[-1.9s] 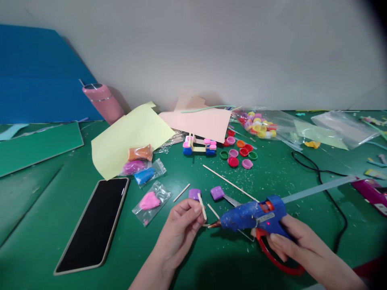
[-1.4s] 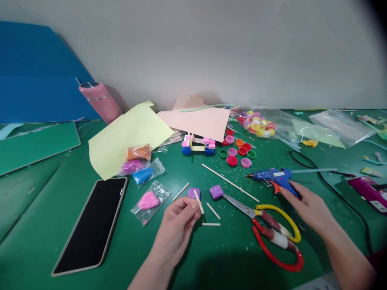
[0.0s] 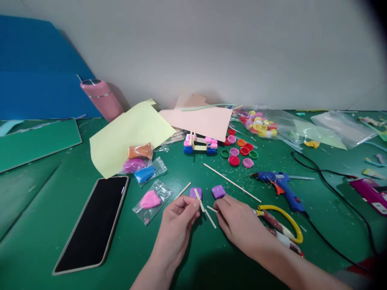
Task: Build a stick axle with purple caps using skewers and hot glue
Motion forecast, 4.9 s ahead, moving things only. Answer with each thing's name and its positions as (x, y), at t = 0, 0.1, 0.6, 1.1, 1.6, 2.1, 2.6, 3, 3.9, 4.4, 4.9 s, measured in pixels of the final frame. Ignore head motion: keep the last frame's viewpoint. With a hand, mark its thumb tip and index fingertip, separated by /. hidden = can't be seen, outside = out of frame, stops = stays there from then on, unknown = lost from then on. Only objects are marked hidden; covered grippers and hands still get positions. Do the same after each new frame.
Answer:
short wooden stick: (200, 201) (200, 201) (202, 203) (207, 208) stops
left hand: (199, 200)/(196, 208) (199, 201)/(196, 208) (202, 202)/(200, 209) (206, 208)/(205, 217) stops
right hand: (217, 212)/(213, 212) (218, 212)/(213, 215) (215, 206)/(212, 209) (207, 211)/(207, 211) (208, 211)/(206, 212) (208, 211)/(205, 212) (207, 210)/(204, 210) (207, 211)/(205, 211) (207, 208)/(204, 211) stops

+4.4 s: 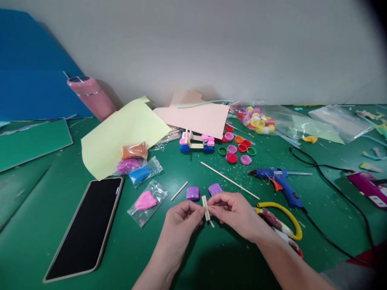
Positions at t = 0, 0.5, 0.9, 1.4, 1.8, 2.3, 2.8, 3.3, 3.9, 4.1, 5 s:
short wooden stick: (204, 209) (204, 209) (204, 209) (204, 209) (205, 209) (204, 209) (211, 221) (210, 206) stops
short wooden stick: (207, 208) (207, 208) (207, 208) (207, 208) (207, 208) (206, 208) (214, 221) (212, 208) (214, 205) (211, 209) (214, 209)
left hand: (205, 207)/(203, 217) (204, 208)/(202, 218) (204, 208)/(202, 218) (204, 207)/(201, 219) (204, 207)/(201, 218) (204, 207)/(201, 217) (211, 216)/(206, 224) (208, 218)/(211, 201) (204, 216)/(212, 207) (206, 215)/(213, 212) (209, 216)/(215, 209)
right hand: (204, 208)/(202, 212) (204, 207)/(200, 211) (204, 208)/(201, 212) (205, 209)/(203, 213) (205, 210)/(202, 212) (204, 209)/(202, 212) (209, 211)/(203, 212) (211, 202)/(208, 201) (211, 204)/(209, 202) (211, 203)/(210, 203) (213, 208)/(211, 205)

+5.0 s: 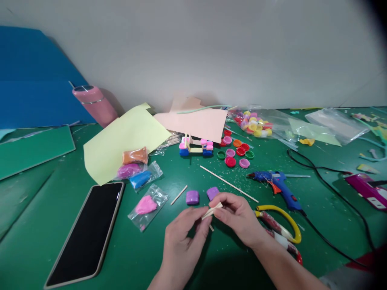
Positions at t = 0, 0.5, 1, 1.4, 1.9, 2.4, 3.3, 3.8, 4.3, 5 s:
blue hot glue gun: (273, 180) (273, 180) (273, 180) (273, 180) (273, 180) (273, 180) (274, 181) (284, 171) (250, 199) (245, 201)
short wooden stick: (211, 210) (211, 211) (213, 210) (215, 224) (200, 210) (199, 207) (198, 209) (198, 210) (197, 210) (199, 213)
short wooden stick: (213, 212) (213, 213) (214, 212) (217, 224) (203, 209) (202, 206) (200, 208) (200, 209) (199, 209) (202, 212)
left hand: (208, 220)/(214, 212) (207, 220)/(212, 214) (208, 220)/(213, 216) (215, 222)/(216, 232) (202, 209)/(200, 215) (199, 206)/(197, 214) (198, 206)/(195, 217) (198, 206)/(197, 215) (197, 206)/(196, 215) (200, 209)/(197, 219)
right hand: (211, 211)/(210, 208) (212, 212)/(210, 209) (213, 209)/(211, 207) (211, 215)/(207, 218) (229, 205)/(223, 187) (284, 232)/(272, 215) (285, 207)/(288, 195) (284, 189)/(283, 187) (254, 221)/(249, 215) (252, 221)/(243, 211)

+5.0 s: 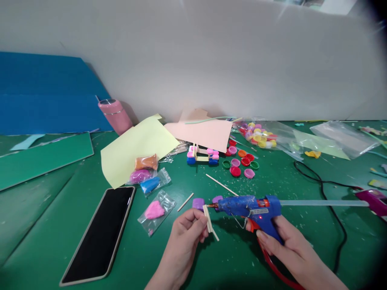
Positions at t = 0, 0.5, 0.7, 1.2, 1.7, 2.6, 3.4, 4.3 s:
blue hot glue gun: (251, 209) (253, 210) (253, 210) (255, 212) (255, 210) (255, 212) (256, 214) (257, 215)
right hand: (258, 230)/(248, 220) (259, 231)/(250, 222) (259, 230)/(250, 224) (260, 231)/(252, 225) (259, 230)/(252, 225) (259, 232)/(258, 234) (259, 234)/(260, 239) (260, 236)/(265, 246)

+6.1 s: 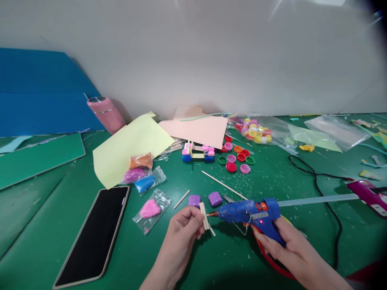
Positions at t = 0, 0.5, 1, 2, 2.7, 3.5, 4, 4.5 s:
blue hot glue gun: (251, 213) (252, 216) (253, 217) (255, 221) (255, 222) (275, 180) (270, 182) (270, 182)
short wooden stick: (203, 217) (203, 216) (202, 215) (203, 215) (203, 215) (196, 209) (192, 207) (190, 207)
short wooden stick: (206, 216) (205, 216) (205, 215) (205, 214) (205, 215) (198, 209) (194, 206) (193, 206)
left hand: (203, 214)/(201, 223) (203, 214)/(201, 222) (203, 213)/(200, 223) (203, 213)/(200, 221) (203, 213)/(201, 222) (196, 206)/(195, 217) (192, 205)/(190, 214) (191, 205)/(190, 213)
right hand: (258, 235)/(251, 228) (258, 237)/(250, 231) (258, 238)/(248, 227) (261, 239)/(251, 233) (262, 243)/(250, 231) (279, 191)/(279, 188) (223, 223)/(217, 219) (220, 243)/(215, 245)

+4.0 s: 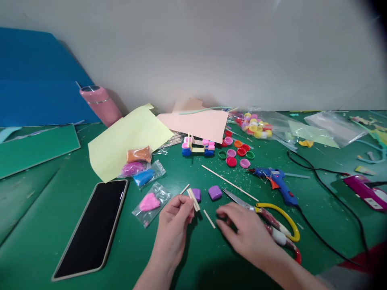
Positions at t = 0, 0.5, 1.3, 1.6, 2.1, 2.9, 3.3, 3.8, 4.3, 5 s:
short wooden stick: (192, 201) (191, 200) (195, 202) (200, 206) (203, 210) stops
short wooden stick: (195, 200) (193, 199) (197, 202) (203, 205) (206, 210) stops
short wooden stick: (209, 219) (211, 226) (273, 169) (212, 199) (211, 206) stops
left hand: (192, 198)/(191, 207) (191, 198)/(190, 206) (195, 199)/(193, 210) (200, 203)/(198, 212) (204, 208)/(201, 218) (204, 208)/(202, 218) (206, 209)/(203, 218) stops
right hand: (223, 216)/(217, 212) (220, 235)/(215, 237) (262, 176)/(262, 178) (209, 202)/(211, 199) (206, 207)/(206, 207) (204, 207)/(205, 207) (204, 207)/(204, 207) (204, 208)/(204, 208) (204, 210)/(206, 210) (204, 208)/(207, 214)

